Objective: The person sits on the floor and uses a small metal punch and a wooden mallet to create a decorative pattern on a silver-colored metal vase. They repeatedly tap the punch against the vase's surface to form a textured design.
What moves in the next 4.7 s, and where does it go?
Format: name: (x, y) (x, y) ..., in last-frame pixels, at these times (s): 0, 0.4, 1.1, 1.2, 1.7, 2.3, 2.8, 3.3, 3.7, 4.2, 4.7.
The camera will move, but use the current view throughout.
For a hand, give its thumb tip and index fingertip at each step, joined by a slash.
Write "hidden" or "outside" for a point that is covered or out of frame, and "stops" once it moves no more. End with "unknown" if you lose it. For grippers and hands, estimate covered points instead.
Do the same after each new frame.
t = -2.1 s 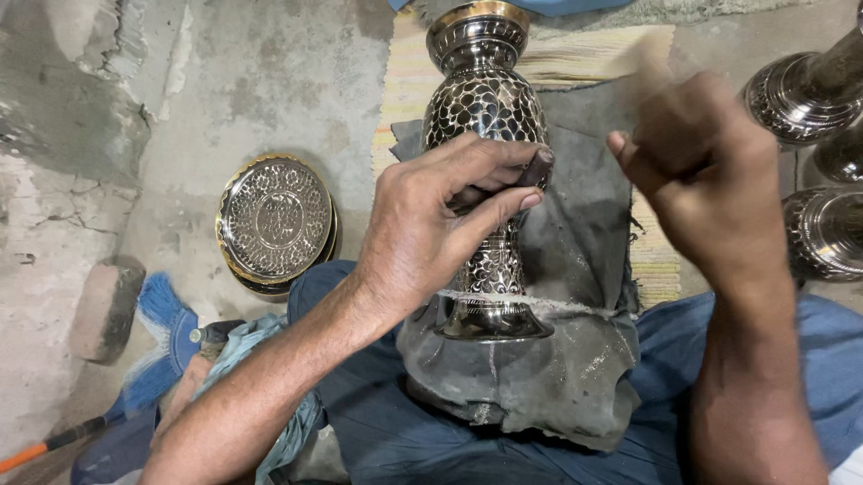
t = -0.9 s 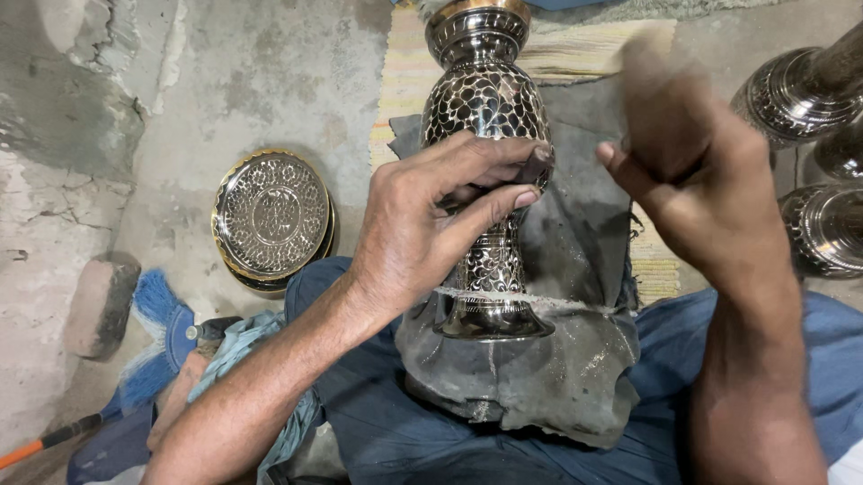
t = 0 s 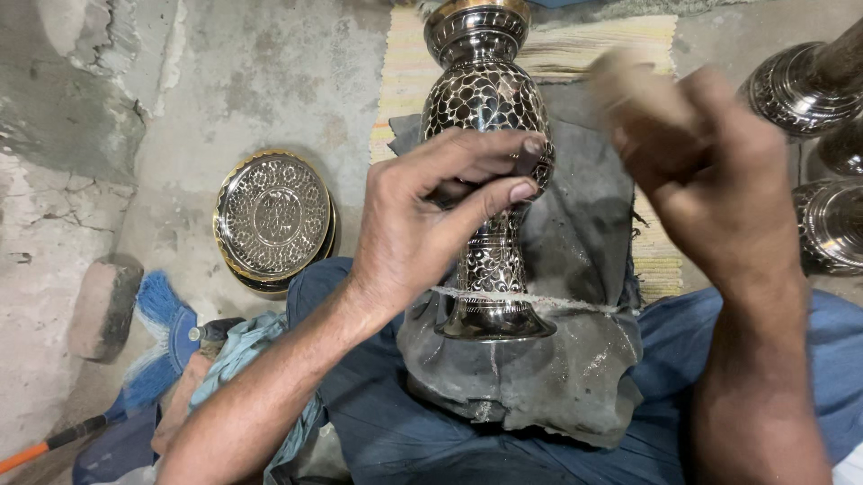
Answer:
small metal punch: (526, 159) (538, 164) (536, 172) (534, 170) (503, 171) (513, 167) (513, 170) (513, 169) (509, 173) stops
wooden block mallet: (647, 110) (650, 108) (619, 133) (610, 134) (602, 121) (601, 102) (729, 87) (715, 77) (626, 128) (702, 94) (648, 110)
left hand: (522, 197)/(528, 149) (528, 203)/(535, 147) (531, 207)/(535, 152) (532, 207)/(536, 148) (500, 204)/(502, 161) (506, 207)/(509, 160) (503, 204)/(509, 158) (502, 206)/(507, 161) (503, 207)/(506, 164) (497, 209)/(504, 166) (493, 207)/(501, 160)
right hand: (625, 140)/(658, 110) (617, 138)/(655, 118) (603, 161)/(624, 114) (605, 175)/(607, 133) (617, 152)/(639, 108) (599, 154)/(622, 75) (624, 123)/(665, 96) (629, 159)/(649, 150) (625, 144)/(656, 116) (614, 157)/(647, 144) (611, 168)/(654, 138)

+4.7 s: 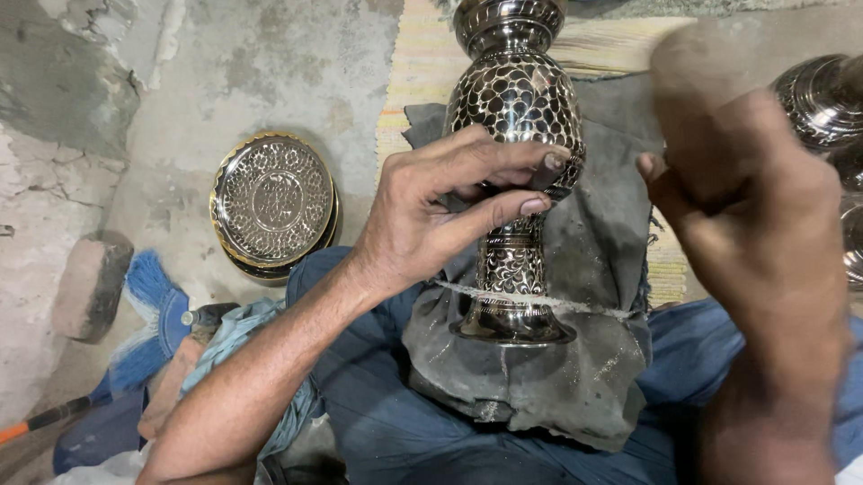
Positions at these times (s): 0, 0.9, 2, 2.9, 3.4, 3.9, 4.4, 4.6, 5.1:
small metal punch: (543, 174) (539, 168) (384, 70) (587, 168) (599, 167) (607, 166) stops
wooden block mallet: (701, 115) (749, 106) (652, 90) (639, 107) (641, 132) (696, 150) (767, 126) (701, 142) (759, 113)
left hand: (529, 207)/(543, 158) (534, 205)/(542, 152) (393, 76)/(371, 37) (584, 205)/(592, 153) (594, 201)/(600, 147) (598, 201)/(605, 153) stops
right hand: (654, 173)/(705, 145) (673, 144)/(728, 110) (595, 172)/(645, 95) (612, 173)/(656, 144) (667, 200)/(683, 149) (700, 183)/(733, 144) (697, 173)/(735, 159) (682, 180)/(723, 168) (679, 173)/(705, 159)

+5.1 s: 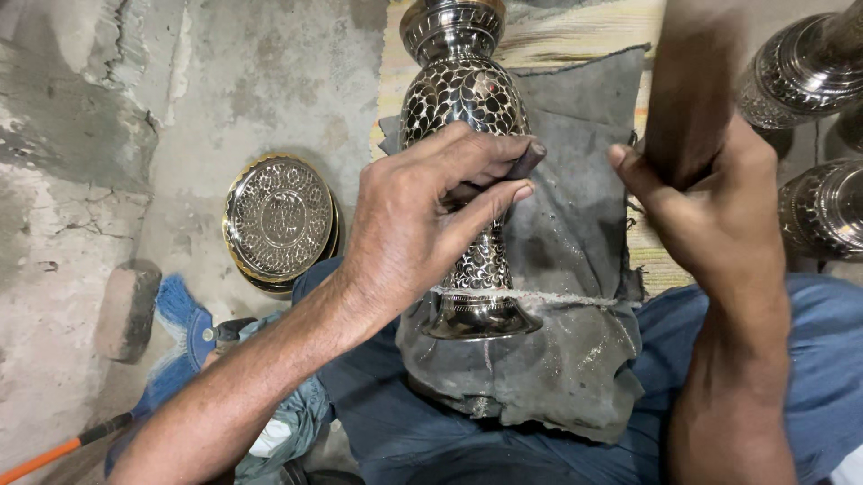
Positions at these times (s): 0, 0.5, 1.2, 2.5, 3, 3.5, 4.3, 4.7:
small metal punch: (527, 160) (525, 162) (517, 167) (527, 164) (529, 166) (475, 174) (482, 164) (483, 164)
wooden block mallet: (690, 92) (609, 123) (586, 151) (607, 152) (618, 149) (585, 73) (670, 68) (628, 93)
left hand: (523, 198)/(527, 146) (517, 198)/(521, 151) (515, 198)/(522, 149) (526, 198)/(528, 148) (526, 201)/(524, 152) (476, 208)/(470, 159) (481, 199)/(479, 149) (482, 200)/(480, 147)
right hand: (623, 159)/(647, 142) (607, 173)/(627, 175) (618, 184)/(621, 173) (612, 179)/(629, 152) (622, 177)/(643, 149) (625, 110)/(645, 81) (601, 140)/(623, 149) (602, 137)/(621, 100)

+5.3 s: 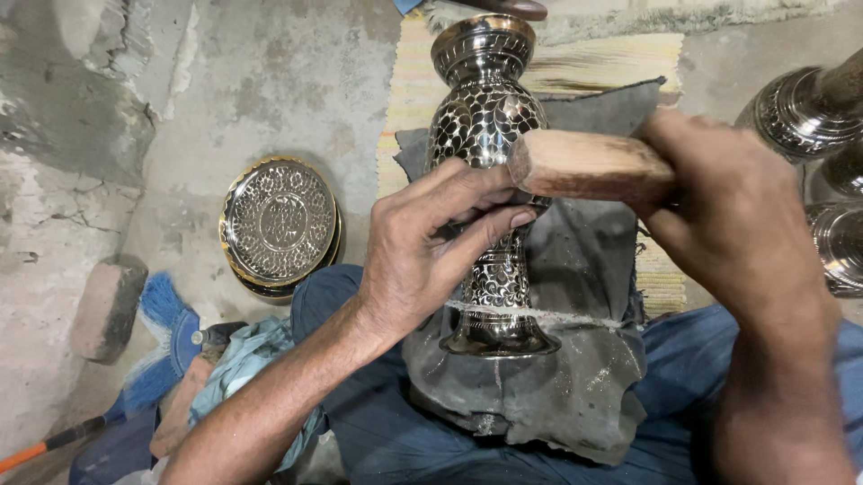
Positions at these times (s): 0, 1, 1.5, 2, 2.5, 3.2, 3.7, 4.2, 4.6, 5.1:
small metal punch: (520, 193) (521, 190) (521, 190) (516, 188) (522, 192) (525, 202) (496, 192) (494, 193) stops
wooden block mallet: (593, 166) (688, 108) (619, 145) (701, 102) (604, 167) (591, 164) (579, 139) (577, 133) (574, 157) (588, 151)
left hand: (519, 223)/(520, 170) (516, 226)/(520, 172) (515, 225)/(515, 169) (512, 218)/(512, 168) (525, 221)/(527, 169) (519, 225)/(516, 188) (488, 224)/(485, 185) (493, 225)/(488, 185) (494, 225)/(491, 178) (492, 227)/(489, 187)
right hand: (636, 188)/(652, 163) (613, 173)/(646, 164) (622, 193)/(634, 167) (630, 151)/(665, 122) (614, 174)/(636, 143) (620, 183)/(638, 151) (600, 164)/(601, 98) (620, 143)/(624, 106) (622, 153)/(637, 134) (617, 156)/(629, 116)

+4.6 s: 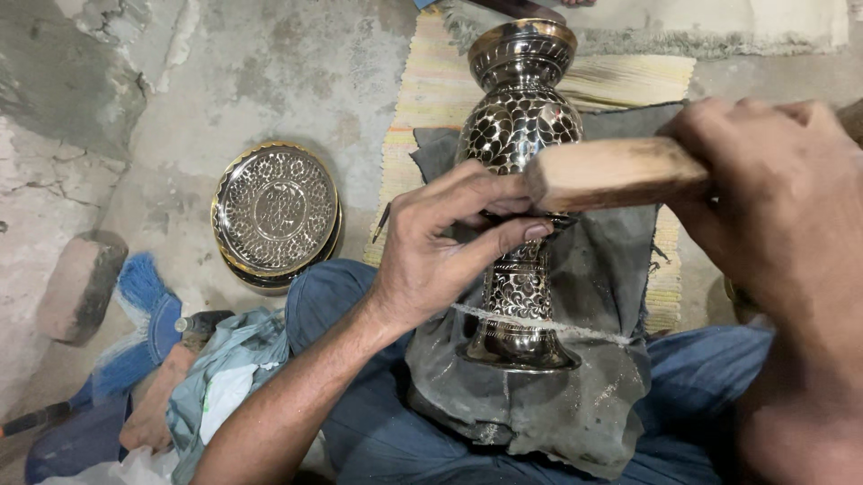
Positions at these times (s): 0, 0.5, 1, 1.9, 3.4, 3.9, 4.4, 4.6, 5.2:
small metal punch: (537, 210) (535, 207) (536, 204) (530, 206) (543, 201) (441, 131) (421, 59) (462, 53) (586, 197)
wooden block mallet: (618, 172) (632, 167) (650, 161) (675, 157) (702, 133) (655, 114) (615, 126) (617, 127) (648, 160)
left hand: (540, 236)/(542, 187) (534, 237)/(536, 196) (529, 237)/(534, 196) (522, 240)/(527, 194) (535, 235)/(539, 189) (445, 151)/(441, 127) (410, 75)/(411, 46) (449, 56)/(446, 21) (583, 232)/(590, 186)
right hand: (670, 173)/(688, 156) (662, 175)/(681, 136) (652, 189)/(680, 150) (660, 201)/(679, 165) (639, 175)/(673, 146) (614, 171)/(681, 100) (590, 202)/(587, 112) (592, 196)/(594, 144) (645, 214)/(664, 156)

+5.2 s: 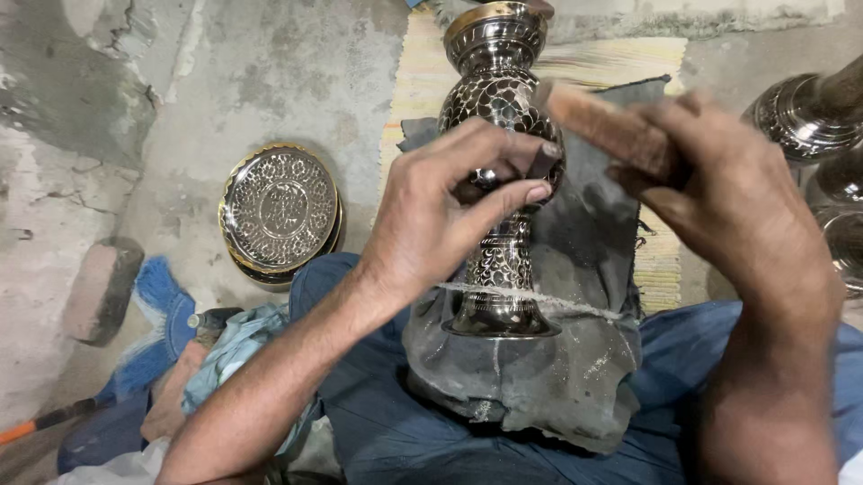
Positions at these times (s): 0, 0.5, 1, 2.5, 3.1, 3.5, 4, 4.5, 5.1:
wooden block mallet: (614, 131) (638, 129) (635, 132) (624, 157) (722, 103) (671, 134) (732, 106) (623, 158) (703, 117)
right hand: (614, 184)/(628, 126) (650, 185)/(664, 96) (651, 175)/(661, 91) (649, 188)/(669, 164) (638, 159)/(659, 159) (640, 152)/(670, 142) (639, 155)/(658, 147) (644, 162)/(667, 156) (653, 152)/(684, 141)

